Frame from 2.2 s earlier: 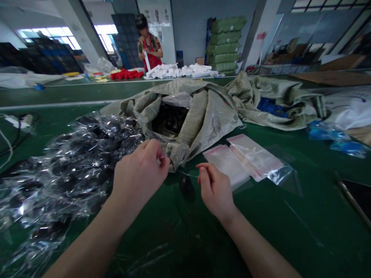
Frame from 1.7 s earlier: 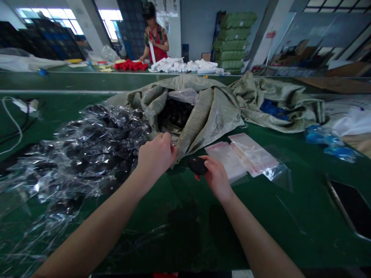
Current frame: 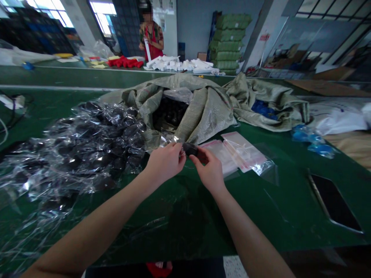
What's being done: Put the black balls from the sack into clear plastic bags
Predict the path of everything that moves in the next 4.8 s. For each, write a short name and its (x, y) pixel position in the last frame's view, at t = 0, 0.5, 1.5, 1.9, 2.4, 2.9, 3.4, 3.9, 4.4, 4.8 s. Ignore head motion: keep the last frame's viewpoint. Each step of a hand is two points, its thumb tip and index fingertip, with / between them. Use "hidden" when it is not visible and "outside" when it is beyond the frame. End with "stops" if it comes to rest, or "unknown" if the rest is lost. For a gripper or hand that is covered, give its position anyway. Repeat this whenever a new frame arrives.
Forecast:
black ball: (190, 150) (192, 152) (174, 147) (168, 147) (173, 155) (171, 152) (171, 156) (168, 154) (172, 154) (173, 152)
clear plastic bag: (174, 144) (178, 145) (181, 143) (179, 142) (181, 148) (180, 147) (181, 150) (177, 150) (180, 149) (181, 148)
left hand: (183, 153)/(179, 154) (184, 153)/(181, 155) (174, 140)/(175, 148) (170, 130)/(170, 136) (177, 138)/(176, 149) (175, 140)/(173, 144) (175, 142)/(175, 150) (169, 139)/(173, 146) (171, 136)/(174, 142) (174, 139)/(175, 148)
right hand: (192, 157)/(194, 148) (191, 157)/(192, 148) (191, 134)/(192, 137) (187, 133)/(190, 137) (185, 138)/(187, 143) (185, 140)/(188, 145) (184, 141)/(188, 145) (185, 147)/(189, 154) (187, 134)/(189, 142) (186, 136)/(188, 143)

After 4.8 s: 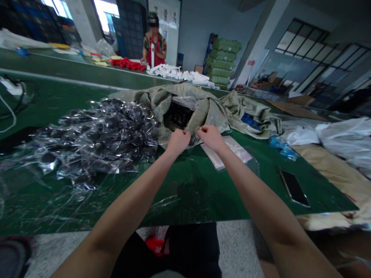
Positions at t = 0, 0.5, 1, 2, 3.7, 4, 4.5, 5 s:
black ball: (193, 140) (191, 143) (192, 144) (189, 154) (189, 155) stops
clear plastic bag: (193, 141) (191, 144) (192, 146) (188, 152) (188, 157) (190, 155) stops
left hand: (188, 134)/(187, 141) (186, 134)/(185, 142) (186, 135)/(185, 143) (183, 150)/(182, 144) unknown
right hand: (198, 132)/(198, 137) (196, 134)/(197, 139) (196, 135)/(199, 141) (195, 143)/(197, 146) (195, 150)/(196, 148) (199, 147)/(198, 151) (198, 147)/(197, 149) (200, 146)/(199, 147)

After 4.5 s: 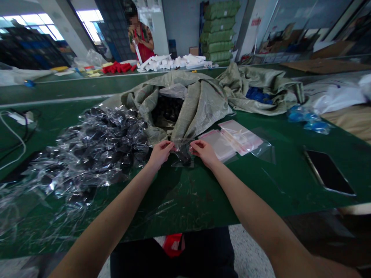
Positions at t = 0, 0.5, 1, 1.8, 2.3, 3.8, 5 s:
black ball: (184, 155) (185, 154) (187, 156) (187, 156) (191, 153) (186, 151) (186, 154)
left hand: (175, 143)/(174, 146) (174, 143)/(174, 146) (191, 142)/(192, 140) (191, 140)/(190, 140) unknown
right hand: (190, 143)/(191, 145) (192, 141)/(193, 143) (193, 143)/(191, 142) (194, 143)/(190, 143) (197, 137)/(198, 139) (194, 144)/(194, 145) (193, 149)/(193, 146)

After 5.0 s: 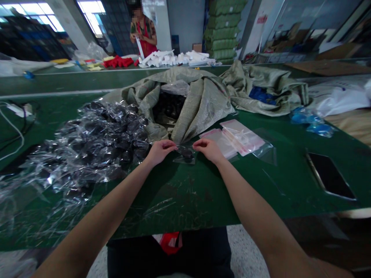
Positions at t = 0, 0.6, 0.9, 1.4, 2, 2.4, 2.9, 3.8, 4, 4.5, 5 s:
left hand: (177, 148)/(176, 147) (177, 150)/(177, 148) (176, 150)/(177, 150) (176, 150)/(177, 151) (172, 144)/(172, 148) (175, 139)/(177, 148) (178, 151)/(176, 154) (180, 155)/(177, 157) (181, 157)/(178, 159) (184, 155)/(180, 155) (182, 148)/(176, 150)
right hand: (194, 148)/(194, 145) (194, 148)/(193, 142) (195, 148)/(194, 146) (196, 148)/(193, 147) (193, 146)/(191, 144) (194, 147)/(191, 144) (195, 141)/(196, 140) (195, 147)/(197, 139) (195, 149)/(197, 139) (194, 150)/(195, 141) (192, 144)/(193, 137)

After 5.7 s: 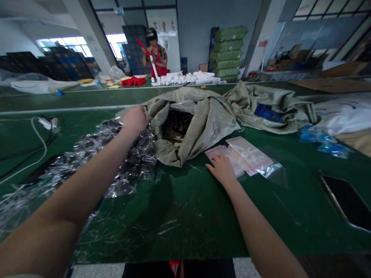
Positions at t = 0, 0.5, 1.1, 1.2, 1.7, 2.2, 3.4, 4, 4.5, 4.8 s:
clear plastic bag: hidden (224, 159) (222, 162) (221, 162) (192, 157) (176, 148) (179, 148) (178, 145) (174, 144) (164, 143)
left hand: (149, 115)/(143, 113) (183, 132)/(184, 126) (190, 177)/(188, 168) (191, 174)/(189, 164) (186, 151)/(187, 154) (176, 144)/(178, 146) (171, 143)/(168, 147) (171, 144)/(169, 148) (164, 146)/(162, 151) (153, 139)/(151, 141)
right hand: (208, 164)/(212, 160) (216, 161)/(215, 162) (220, 156)/(221, 158) (220, 153)/(220, 154) (197, 148)/(200, 148) (175, 138)/(174, 140) (182, 144)/(185, 150) (181, 146)/(182, 146) (184, 149)/(182, 141) (173, 153)/(178, 154)

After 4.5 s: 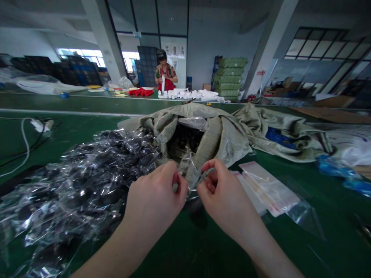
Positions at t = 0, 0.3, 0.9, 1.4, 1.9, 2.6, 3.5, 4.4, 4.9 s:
black ball: (197, 212) (197, 212) (188, 173) (189, 175) (188, 173) (188, 166) (196, 170) (199, 187) (200, 193)
clear plastic bag: (190, 176) (174, 171) (175, 174) (179, 175) (183, 177) (185, 173) (196, 175) (199, 193) (201, 199)
left hand: (178, 178)/(173, 186) (162, 165)/(159, 166) (173, 171)/(170, 169) (177, 170)/(174, 173) (180, 169)/(176, 174) (182, 164)/(180, 170) (184, 168)/(182, 173) (183, 186)/(188, 191) (184, 191)/(187, 194)
right hand: (204, 186)/(201, 174) (187, 188)/(191, 186) (185, 178)/(184, 173) (185, 184)/(186, 171) (186, 181)/(186, 169) (189, 174)/(195, 154) (203, 162)/(203, 167) (209, 179)/(209, 181) (208, 182)/(208, 186)

